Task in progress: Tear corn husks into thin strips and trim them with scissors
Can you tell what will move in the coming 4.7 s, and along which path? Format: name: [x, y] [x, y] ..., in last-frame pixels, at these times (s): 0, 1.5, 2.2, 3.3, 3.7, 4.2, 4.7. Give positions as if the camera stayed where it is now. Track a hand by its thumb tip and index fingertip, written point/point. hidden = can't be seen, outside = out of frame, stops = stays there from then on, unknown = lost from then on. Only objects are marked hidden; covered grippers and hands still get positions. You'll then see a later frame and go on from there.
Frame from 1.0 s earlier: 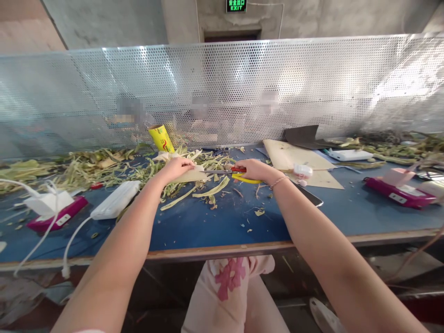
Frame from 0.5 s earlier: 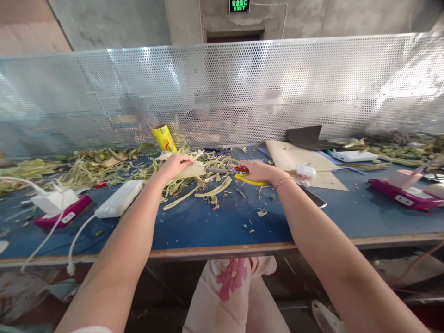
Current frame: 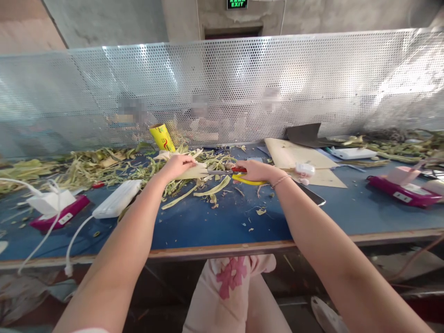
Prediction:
wide pale corn husk: [194, 172] [180, 159] [221, 180] [210, 179] [212, 172] [217, 181] [218, 183]
scissors with red and yellow handles: [238, 174] [243, 174] [235, 184] stops
left hand: [196, 165]/[197, 167] [176, 139]/[177, 144] [219, 162]/[217, 163] [213, 163]/[209, 164] [205, 159]/[202, 161] [219, 161]/[215, 160] [215, 159]/[217, 164]
right hand: [233, 181]/[238, 175] [239, 176]/[244, 175] [219, 161]/[224, 168] [220, 160]/[224, 164] [227, 152]/[228, 155] [217, 161]/[217, 163] [218, 162]/[222, 167]

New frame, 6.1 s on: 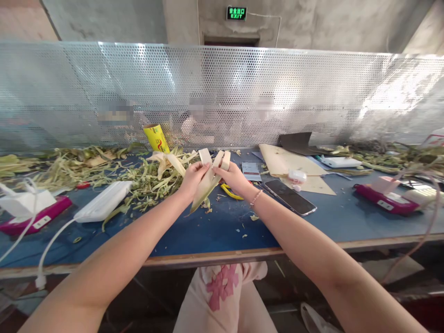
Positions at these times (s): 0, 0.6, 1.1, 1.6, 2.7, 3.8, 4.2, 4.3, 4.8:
wide pale corn husk: [206, 183] [209, 183] [204, 185] [214, 189] [217, 193] [216, 195] [209, 194] stops
right hand: [211, 168]/[211, 170] [207, 171]/[212, 180] [208, 179]/[211, 186] [211, 166]/[212, 169] [214, 169]/[217, 173] [212, 170]/[217, 177] [206, 177]/[213, 179] [206, 178]/[211, 181] [211, 176]/[211, 180]

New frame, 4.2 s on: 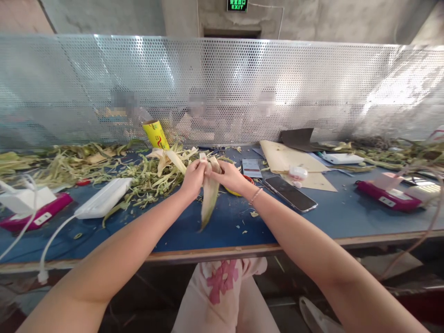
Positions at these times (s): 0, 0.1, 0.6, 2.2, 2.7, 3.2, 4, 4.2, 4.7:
wide pale corn husk: [210, 191] [208, 190] [208, 190] [209, 185] [209, 184] [210, 186] [207, 181] [209, 179] [206, 173]

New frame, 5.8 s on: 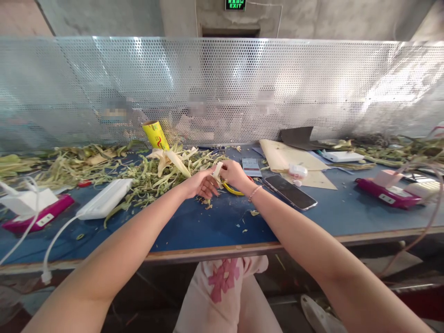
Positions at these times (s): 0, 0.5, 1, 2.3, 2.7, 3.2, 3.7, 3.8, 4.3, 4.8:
wide pale corn husk: [217, 173] [219, 175] [217, 172] [214, 169] [216, 163] [210, 163] [215, 165] [216, 163] [215, 170] [214, 169]
left hand: [217, 166]/[217, 187] [228, 189]/[225, 180] [222, 178]/[222, 173] [208, 164]/[222, 164] [214, 163]/[219, 170] [203, 177]/[211, 163] [206, 175]/[216, 171] [204, 174]/[217, 166] [209, 178]/[213, 162] [210, 175]/[213, 167]
right hand: [219, 170]/[222, 174] [212, 167]/[219, 171] [214, 164]/[220, 167] [219, 161]/[222, 165] [216, 166]/[217, 165] [229, 163]/[227, 149] [224, 165]/[215, 156] [230, 163]/[221, 153] [214, 178]/[208, 157] [211, 178]/[214, 169]

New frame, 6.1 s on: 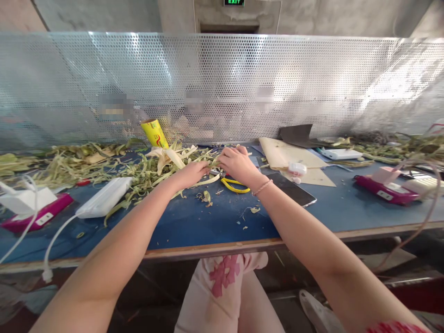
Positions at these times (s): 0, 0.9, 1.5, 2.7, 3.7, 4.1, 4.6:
wide pale corn husk: [214, 163] [201, 155] [194, 151] [169, 153] [170, 146] [194, 164] [197, 159]
narrow green husk strip: [208, 181] [208, 181] [204, 191] [209, 192] [213, 196] stops
right hand: [219, 163]/[219, 164] [217, 173]/[215, 172] [212, 183]/[216, 187] [219, 163]/[220, 167] [221, 171]/[224, 178] [225, 169]/[217, 172] [220, 170]/[215, 173]

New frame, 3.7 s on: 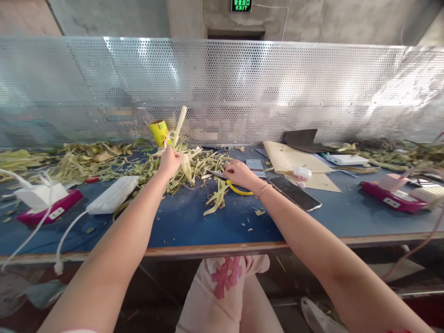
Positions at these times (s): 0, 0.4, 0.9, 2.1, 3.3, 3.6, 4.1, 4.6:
wide pale corn husk: [177, 146] [200, 164] [203, 160] [208, 154] [215, 160] [214, 157] [220, 166] [219, 168]
left hand: [183, 158]/[175, 155] [195, 188]/[191, 176] [198, 182]/[193, 169] [210, 176]/[199, 165] [213, 167]/[214, 170] [212, 163]/[213, 168] [216, 170]/[217, 177] [216, 171]/[218, 174]
right hand: [226, 173]/[228, 179] [229, 171]/[222, 173] [225, 172]/[220, 175] [220, 174]/[214, 176] [222, 176]/[223, 177] [223, 167]/[221, 170] [222, 165]/[220, 165] [225, 166]/[218, 166]

